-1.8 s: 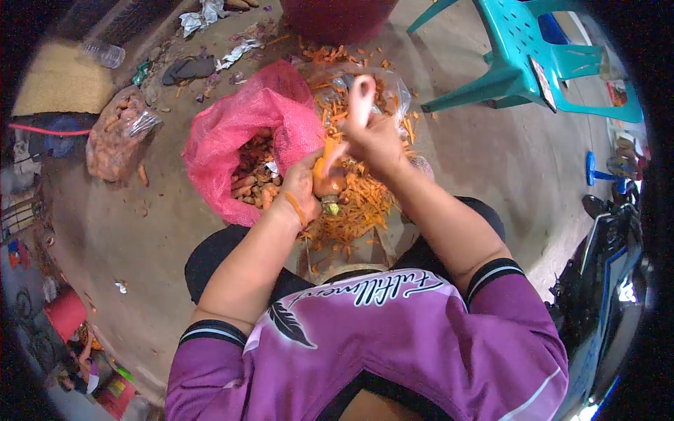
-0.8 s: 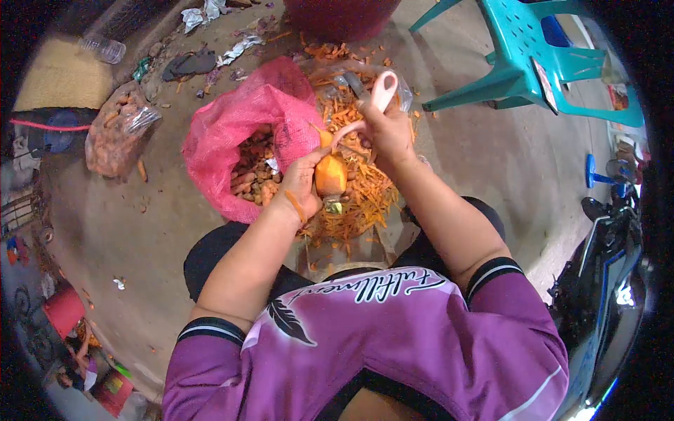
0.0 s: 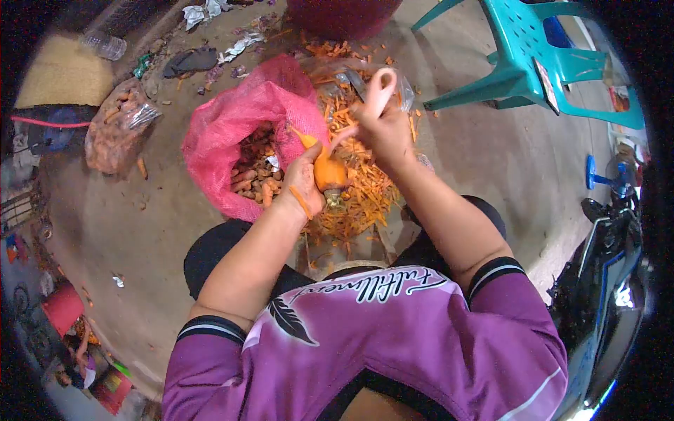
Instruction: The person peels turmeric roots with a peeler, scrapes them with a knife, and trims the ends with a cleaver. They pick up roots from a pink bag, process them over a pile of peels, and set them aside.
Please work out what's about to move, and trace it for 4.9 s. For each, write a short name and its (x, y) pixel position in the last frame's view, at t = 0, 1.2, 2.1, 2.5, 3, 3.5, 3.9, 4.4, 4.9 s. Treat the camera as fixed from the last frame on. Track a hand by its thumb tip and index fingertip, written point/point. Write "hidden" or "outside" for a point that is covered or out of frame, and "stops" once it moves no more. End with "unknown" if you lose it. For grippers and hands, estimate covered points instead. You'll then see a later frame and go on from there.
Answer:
pink Y-shaped peeler: (366, 116) (364, 121) (385, 105) (365, 106) (334, 131) (334, 131) hidden hidden hidden
large knife with black handle: (356, 83) hidden hidden hidden (368, 99) (377, 104) (334, 138) (359, 112) (303, 127)
thick orange root with green stem: (329, 171) (336, 185) (342, 173) (337, 164) (293, 151) (298, 146) (314, 153) (309, 149) (314, 156)
left hand: (318, 140)/(336, 143) (333, 145)/(355, 158) (356, 173)/(357, 157) (348, 179)/(350, 162) (302, 160)/(296, 147) (308, 155)/(295, 150) (319, 160)/(307, 154) (305, 123)/(318, 129) (305, 118)/(322, 122)
right hand: (352, 112)/(355, 119) (356, 106)/(360, 111) (372, 95)/(373, 103) (358, 100)/(362, 107) (376, 129)/(381, 112) (373, 116)/(378, 116) (366, 187)/(375, 169) (357, 152)/(362, 146) (335, 181)/(356, 147)

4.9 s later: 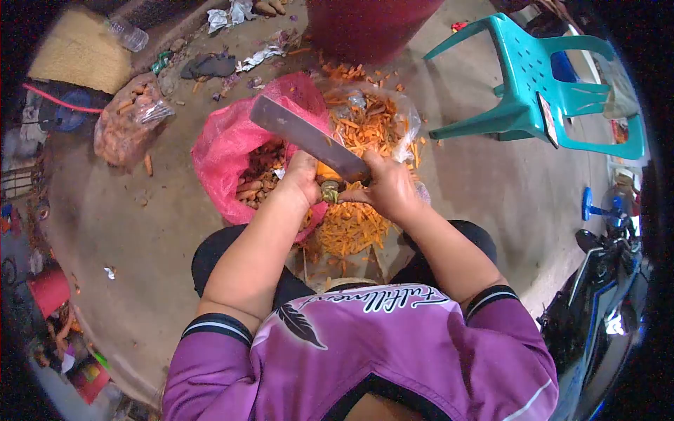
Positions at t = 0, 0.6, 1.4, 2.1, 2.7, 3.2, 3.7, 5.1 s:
large knife with black handle: (321, 145) (344, 127) (347, 140) (346, 128) (333, 144) (314, 150) (337, 135) (374, 133)
thick orange root with green stem: (327, 174) (334, 164) (347, 159) (348, 164) (343, 184) (334, 186) (342, 178) (329, 128)
left hand: (323, 137)/(338, 142) (329, 141)/(349, 154) (359, 180)/(358, 151) (353, 173)/(337, 150) (345, 203)/(343, 179) (346, 195)/(339, 174) (329, 181)/(332, 168) (349, 123)/(345, 119)
right hand: (345, 199)/(368, 169) (346, 174)/(363, 158) (378, 147)/(367, 162) (357, 190)/(377, 148) (355, 202)/(374, 175) (339, 187)/(355, 185) (351, 200)/(375, 163) (385, 142)/(386, 168)

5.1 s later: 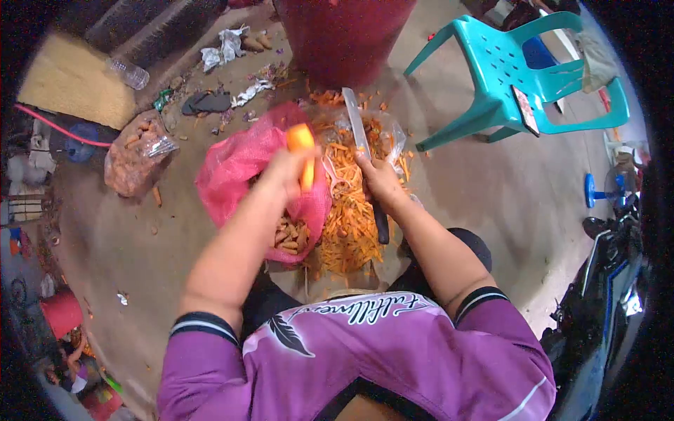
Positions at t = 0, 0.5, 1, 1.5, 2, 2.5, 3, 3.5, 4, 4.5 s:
pink Y-shaped peeler: (334, 175) (334, 175) (334, 175) (334, 175) (332, 178) (351, 177) (327, 269) (362, 248) (380, 191) (336, 182)
large knife with black handle: (363, 153) (379, 153) (378, 166) (390, 183) (372, 167) stops
slender orange root: hidden hidden hidden hidden hidden (286, 175) (287, 257) (302, 250) (318, 230) (321, 191)
left hand: (318, 144)/(315, 141) (286, 79)/(307, 83) (213, 175)/(214, 181) (256, 203)/(255, 202) (260, 190)/(259, 188) (273, 187)/(273, 181) (300, 281)/(303, 248) (318, 272)/(317, 255) (311, 210)/(328, 214) (317, 181)/(333, 180)
right hand: (354, 156)/(360, 180) (373, 154)/(375, 174) (355, 160)/(358, 178) (366, 175)/(372, 185) (338, 185)/(343, 182) (351, 194)/(349, 185) (305, 292)/(304, 276) (348, 265)/(343, 265) (371, 188)/(369, 195) (319, 180)/(322, 187)

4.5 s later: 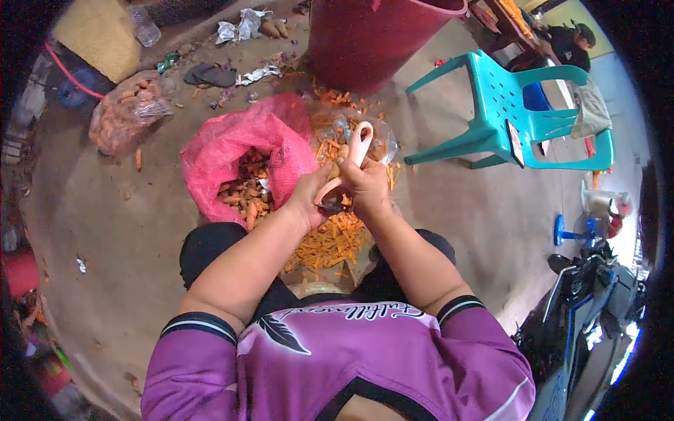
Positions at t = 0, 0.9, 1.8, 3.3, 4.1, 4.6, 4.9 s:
pink Y-shaped peeler: (350, 166) (349, 164) (346, 163) (355, 154) (393, 138) (384, 141) (344, 166)
slender orange root: (334, 172) (331, 188) (334, 183) (333, 193) (339, 184) (342, 190) (327, 189)
left hand: (333, 161)/(348, 164) (331, 158)/(346, 164) (330, 157)/(345, 164) (337, 170)/(348, 178) (336, 166)/(350, 178) (338, 169)/(351, 179) (332, 164)/(343, 172)
right hand: (341, 158)/(340, 166) (344, 149)/(341, 160) (341, 152)/(339, 164) (357, 143)/(356, 152) (391, 126)/(385, 135) (383, 132)/(380, 139) (343, 154)/(340, 163)

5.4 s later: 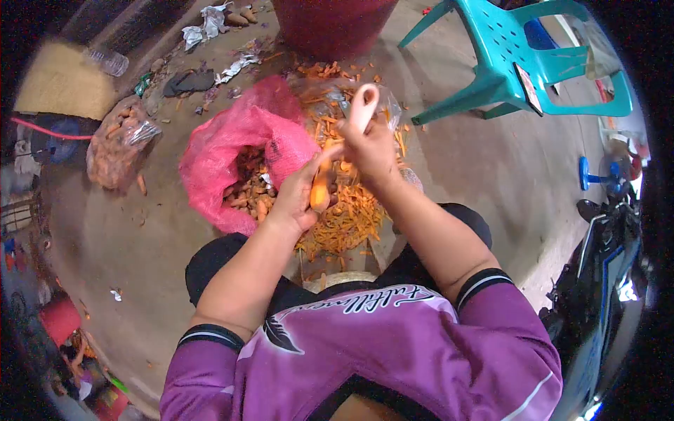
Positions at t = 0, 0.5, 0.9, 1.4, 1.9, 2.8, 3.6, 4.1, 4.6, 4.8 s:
pink Y-shaped peeler: (352, 132) (366, 120) (387, 111) (374, 120) (390, 111) (382, 114) (368, 123) (375, 124) (385, 117) (383, 118)
slender orange root: (321, 184) (326, 180) (337, 184) (333, 184) (345, 181) (340, 177) (336, 176) (341, 173) (345, 176) (347, 180)
left hand: (317, 155)/(332, 162) (324, 159)/(339, 162) (332, 166)/(351, 166) (331, 163)/(347, 165) (337, 165)/(354, 167) (351, 186)/(346, 172) (344, 182)/(336, 169) (349, 183)/(344, 169) (355, 180)/(355, 167) (355, 180)/(358, 168)
right hand: (342, 124)/(344, 134) (358, 114)/(358, 121) (377, 104)/(375, 111) (359, 115)/(358, 125) (386, 98)/(381, 109) (375, 103)/(374, 114) (365, 112)/(364, 123) (367, 108)/(369, 118) (378, 104)/(379, 113) (381, 101)/(380, 109)

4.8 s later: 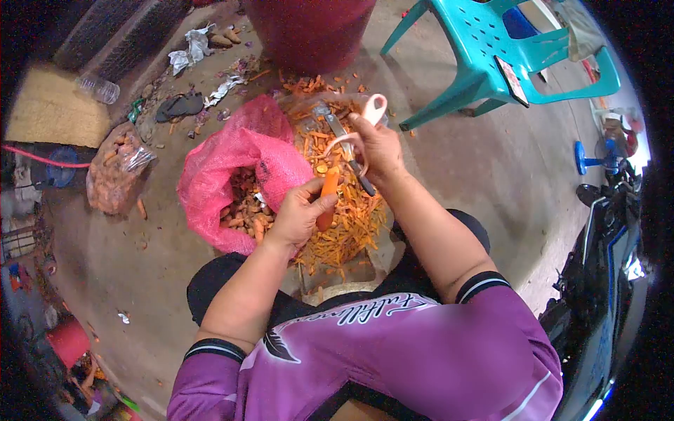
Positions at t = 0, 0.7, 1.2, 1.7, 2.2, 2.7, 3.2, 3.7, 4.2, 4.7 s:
pink Y-shaped peeler: (360, 131) (339, 152) (332, 177) (323, 196) stops
large knife with black handle: (348, 149) (348, 149) (348, 149) (355, 143) (275, 148) (256, 172) (262, 174) (324, 156) (342, 147) (329, 152)
slender orange root: (329, 196) (298, 161) (309, 186) (287, 172) (298, 186) (315, 206) (318, 209) (285, 185) hidden hidden
left hand: (336, 196)/(339, 183) (290, 170)/(286, 161) (315, 198)/(316, 186) (290, 180)/(295, 175) (306, 193)/(307, 175) (320, 222)/(330, 199) (322, 217)/(327, 194) (286, 158)/(291, 165) (243, 25)/(271, 29) (250, 221)/(245, 219)
right hand: (354, 115)/(355, 123) (329, 151)/(337, 158) (327, 176)/(339, 177) (353, 167)/(359, 156) (328, 168)/(338, 171) (331, 224)/(337, 189) (331, 221)/(349, 194) (331, 186)/(354, 178) (349, 164)/(368, 163) (354, 163)/(362, 159)

